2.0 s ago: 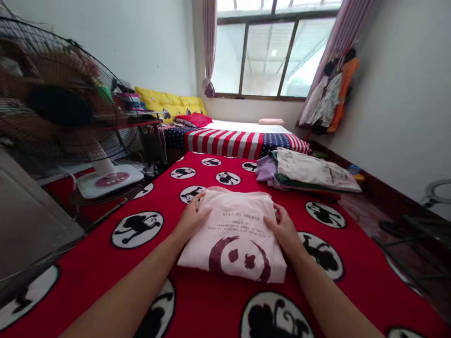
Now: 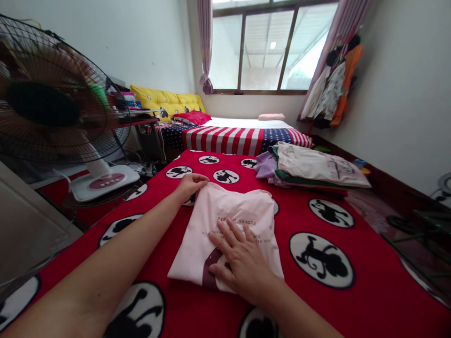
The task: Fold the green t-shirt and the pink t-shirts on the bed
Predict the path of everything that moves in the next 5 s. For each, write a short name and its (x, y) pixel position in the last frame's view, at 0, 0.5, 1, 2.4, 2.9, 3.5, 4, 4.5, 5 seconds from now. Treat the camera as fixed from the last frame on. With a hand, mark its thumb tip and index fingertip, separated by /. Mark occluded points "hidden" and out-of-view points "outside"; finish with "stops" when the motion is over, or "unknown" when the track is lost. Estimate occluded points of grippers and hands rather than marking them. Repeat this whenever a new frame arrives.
left hand: (211, 182)/(209, 181) (234, 199)/(239, 192) (227, 212)/(238, 195) (225, 207)/(221, 195) (238, 221)/(239, 207) (248, 242)/(250, 216) unknown
right hand: (209, 269)/(208, 234) (208, 269)/(208, 234) (232, 235)/(228, 215) (253, 218)/(263, 203) (247, 225)/(250, 207) (266, 217)/(264, 206) (282, 288)/(285, 286) (292, 291)/(298, 299) (291, 290)/(299, 299)

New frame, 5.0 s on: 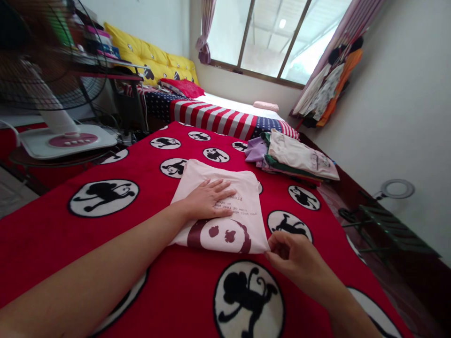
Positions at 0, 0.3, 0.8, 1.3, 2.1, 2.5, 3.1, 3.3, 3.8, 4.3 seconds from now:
right hand: (264, 252)/(270, 259) (267, 236)/(264, 233) (225, 253)/(229, 217) (226, 252)/(229, 217) unknown

